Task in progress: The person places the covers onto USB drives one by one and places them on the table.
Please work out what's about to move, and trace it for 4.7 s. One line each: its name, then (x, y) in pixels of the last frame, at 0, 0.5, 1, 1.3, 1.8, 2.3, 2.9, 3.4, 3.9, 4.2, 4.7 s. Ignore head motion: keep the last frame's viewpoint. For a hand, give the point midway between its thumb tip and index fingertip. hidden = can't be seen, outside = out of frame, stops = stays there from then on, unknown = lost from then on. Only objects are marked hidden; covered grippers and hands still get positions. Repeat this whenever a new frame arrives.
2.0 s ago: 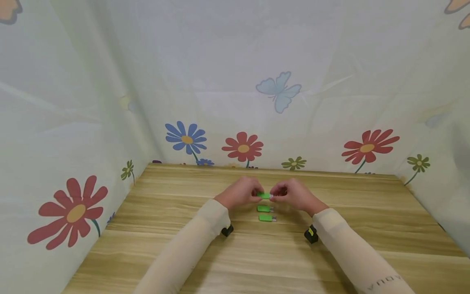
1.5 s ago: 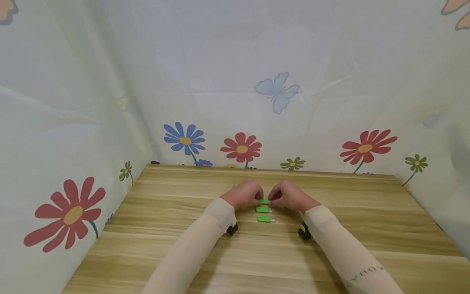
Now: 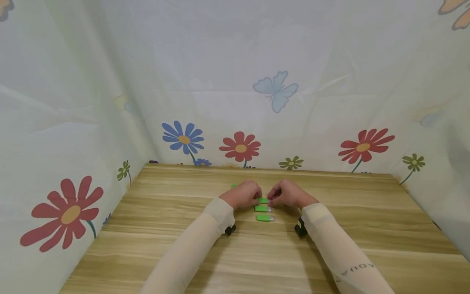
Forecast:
left hand: (263, 201) (261, 199) (256, 185) (248, 183) (244, 185) (243, 186) (244, 186) (243, 186) (241, 187) stops
right hand: (271, 200) (271, 199) (272, 194) (283, 181) (294, 187) (292, 188) (293, 189) (295, 190) (295, 190) (296, 188) (294, 194)

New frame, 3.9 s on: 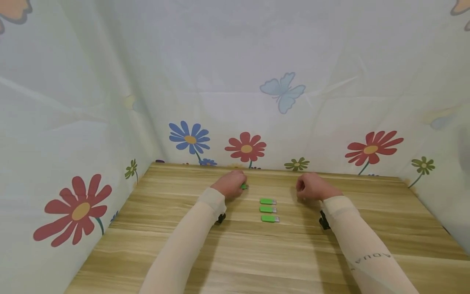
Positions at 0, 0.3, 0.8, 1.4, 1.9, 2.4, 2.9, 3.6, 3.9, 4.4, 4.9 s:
green USB drive: (244, 187) (242, 185) (241, 187) (252, 197) (259, 207) (263, 214) (265, 220) (266, 221) stops
clear plastic USB cap: hidden (299, 189) (298, 195) (292, 203) (286, 212) (282, 218) (280, 221) stops
left hand: (246, 187) (245, 186) (244, 189) (255, 197) (260, 207) (264, 214) (265, 219) (266, 220) (267, 221) stops
right hand: (301, 192) (301, 190) (300, 195) (294, 202) (288, 213) (284, 219) (281, 222) stops

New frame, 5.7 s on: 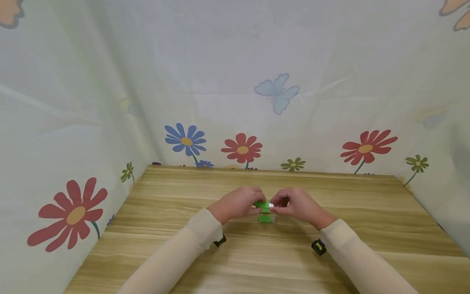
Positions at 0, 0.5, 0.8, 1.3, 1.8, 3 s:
green USB drive: (264, 205) (263, 190) (264, 192) stops
clear plastic USB cap: (272, 205) (269, 190) (269, 192) stops
left hand: (266, 208) (263, 192) stops
right hand: (273, 207) (271, 191) stops

